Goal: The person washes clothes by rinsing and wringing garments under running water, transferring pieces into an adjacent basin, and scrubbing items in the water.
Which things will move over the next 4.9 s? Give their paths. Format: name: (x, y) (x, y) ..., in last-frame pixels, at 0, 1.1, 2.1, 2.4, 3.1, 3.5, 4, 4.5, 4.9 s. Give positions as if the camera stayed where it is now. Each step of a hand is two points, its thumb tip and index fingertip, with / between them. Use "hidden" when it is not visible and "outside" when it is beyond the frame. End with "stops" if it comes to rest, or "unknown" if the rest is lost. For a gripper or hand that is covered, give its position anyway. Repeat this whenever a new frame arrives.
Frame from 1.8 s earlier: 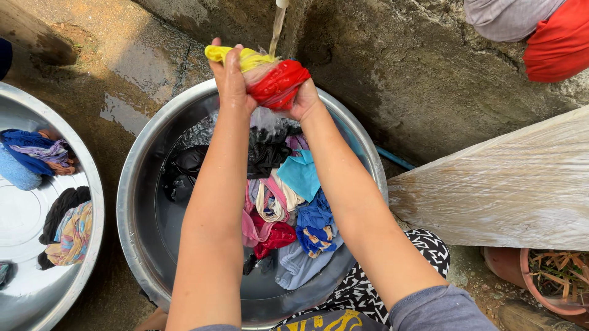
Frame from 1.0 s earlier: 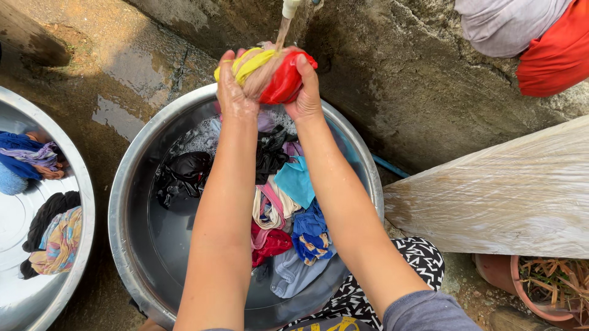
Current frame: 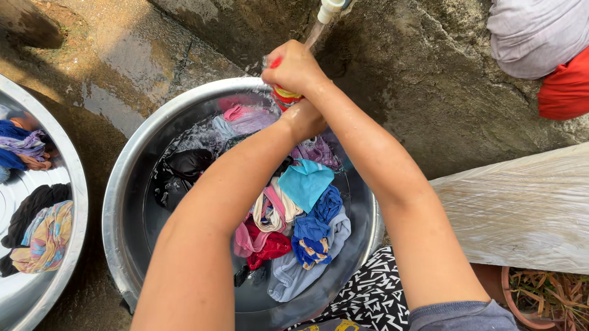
red, yellow and beige garment bundle: (283, 90) (265, 149) (246, 178) (193, 182) outside (6, 127) (26, 135) (33, 134) (33, 142)
left hand: (313, 126)/(312, 120) (261, 125)/(261, 125) (209, 190)/(218, 185) (214, 220)/(150, 191) outside (48, 155)/outside (41, 179)/outside (11, 184)/outside (6, 163)/outside

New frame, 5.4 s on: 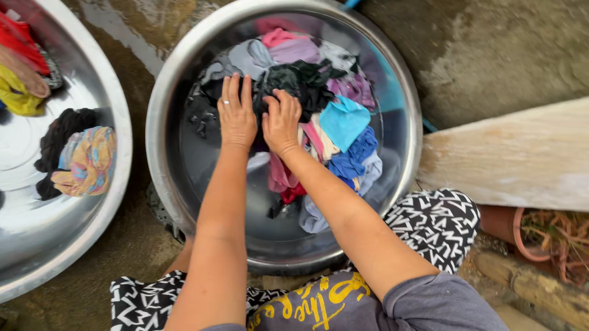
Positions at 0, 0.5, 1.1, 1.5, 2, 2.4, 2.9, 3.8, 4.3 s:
pink and cream garment bundle: (306, 149) (306, 149) (296, 156) (294, 142) (325, 151) (308, 160) (253, 162) (275, 199) (341, 136)
left hand: (248, 104)/(243, 76) (280, 184)/(279, 157) (268, 178)/(263, 167) (273, 163)/(268, 151) (270, 141)/(246, 102) (242, 124)/(220, 110) (250, 186)/(235, 149) (233, 156)/(219, 155) (313, 105)/(301, 74)
right hand: (264, 115)/(264, 98) (302, 168)/(301, 150) (299, 169)/(301, 156) (289, 138)/(314, 126) (310, 113)/(321, 102) (325, 125)/(329, 104) (264, 192)/(263, 164) (345, 104)/(353, 84) (266, 146)/(290, 92)

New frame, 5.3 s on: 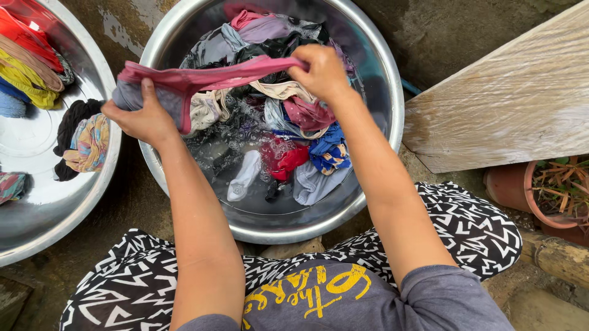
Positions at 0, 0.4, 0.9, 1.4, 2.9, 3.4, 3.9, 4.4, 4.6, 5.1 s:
pink and cream garment bundle: (195, 85) (225, 95) (269, 87) (252, 101) outside outside outside outside outside outside
left hand: (149, 81)/(123, 96) (218, 107)/(182, 88) (265, 92)/(259, 72) (253, 74)/(231, 75) outside outside outside outside outside outside
right hand: (293, 69)/(296, 62) (271, 106)/(270, 98) (272, 77)/(262, 66) (253, 67)/(248, 33) unknown

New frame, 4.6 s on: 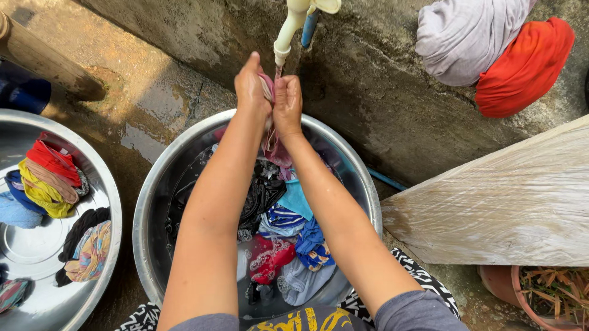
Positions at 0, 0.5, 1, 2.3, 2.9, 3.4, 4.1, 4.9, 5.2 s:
pink and cream garment bundle: (271, 114) (245, 116) (256, 122) (274, 117) (262, 113) (273, 156) (120, 275) (22, 246) (22, 246)
black garment: (261, 193) (261, 193) (261, 193) (261, 193) (261, 193) (261, 193) (261, 193) (261, 193) (243, 193)
left hand: (255, 51)/(263, 63) (174, 82)/(189, 103) (229, 114)/(258, 98) (273, 123)/(269, 104) (314, 140)/(313, 135) (300, 184)/(302, 178) (84, 281)/(94, 276) (212, 155)/(203, 143) (277, 214)/(275, 196)
right hand: (277, 84)/(276, 87) (263, 119)/(269, 88) (248, 162)/(235, 159) (288, 76)/(270, 86) (239, 110)/(249, 106) (258, 136)/(266, 139) (142, 234)/(139, 223) (280, 205)/(283, 195) (307, 214)/(314, 201)

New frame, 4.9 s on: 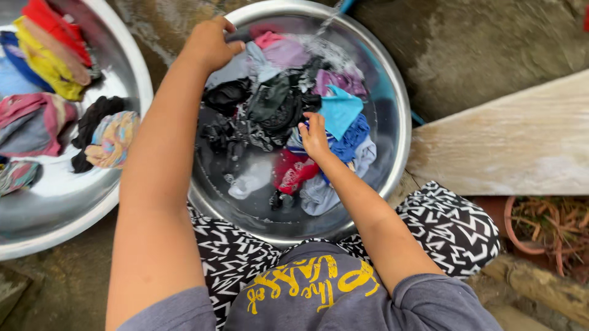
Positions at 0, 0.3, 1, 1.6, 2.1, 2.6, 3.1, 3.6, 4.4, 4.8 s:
black garment: (274, 107) (269, 105) (260, 106) (344, 28) outside outside outside outside outside outside
turquoise cloth: (340, 110) (340, 110) (325, 118) (338, 86) (376, 78) stops
left hand: (239, 48)/(228, 31) (299, 133)/(297, 113) (246, 125)/(241, 138) (315, 35)/(306, 22) outside outside outside outside outside outside
right hand: (301, 125)/(305, 114) (326, 139)/(335, 125) (312, 155)/(317, 135) (349, 31)/(344, 12) outside (322, 39)/outside outside outside outside outside

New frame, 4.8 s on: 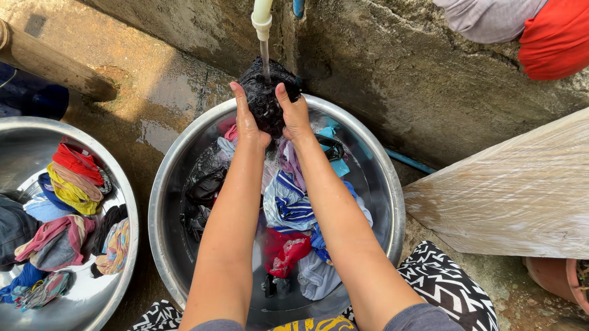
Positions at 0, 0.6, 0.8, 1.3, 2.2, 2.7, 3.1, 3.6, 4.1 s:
black garment: (269, 92) (273, 90) (268, 85) (279, 80) (279, 100) (286, 80) (280, 80) (243, 125) (193, 157)
long narrow black garment: (330, 148) (330, 148) (330, 148) (330, 148) (330, 148) (330, 148) (310, 146) (291, 144) (220, 143)
left hand: (233, 86)/(258, 85) (244, 85)/(262, 82) (244, 79)/(250, 79) (249, 89)/(261, 84) (255, 91)/(264, 105) (267, 75)/(269, 92) (286, 79)/(261, 77) (233, 116)/(230, 120) (170, 157)/(180, 152)
right hand: (280, 85)/(277, 81) (277, 84)/(273, 81) (278, 79)/(275, 76) (275, 75)/(274, 75) (304, 80)/(288, 86) (289, 77)/(278, 83) (295, 151)/(314, 130) (295, 135)/(302, 136) (257, 75)/(259, 50)

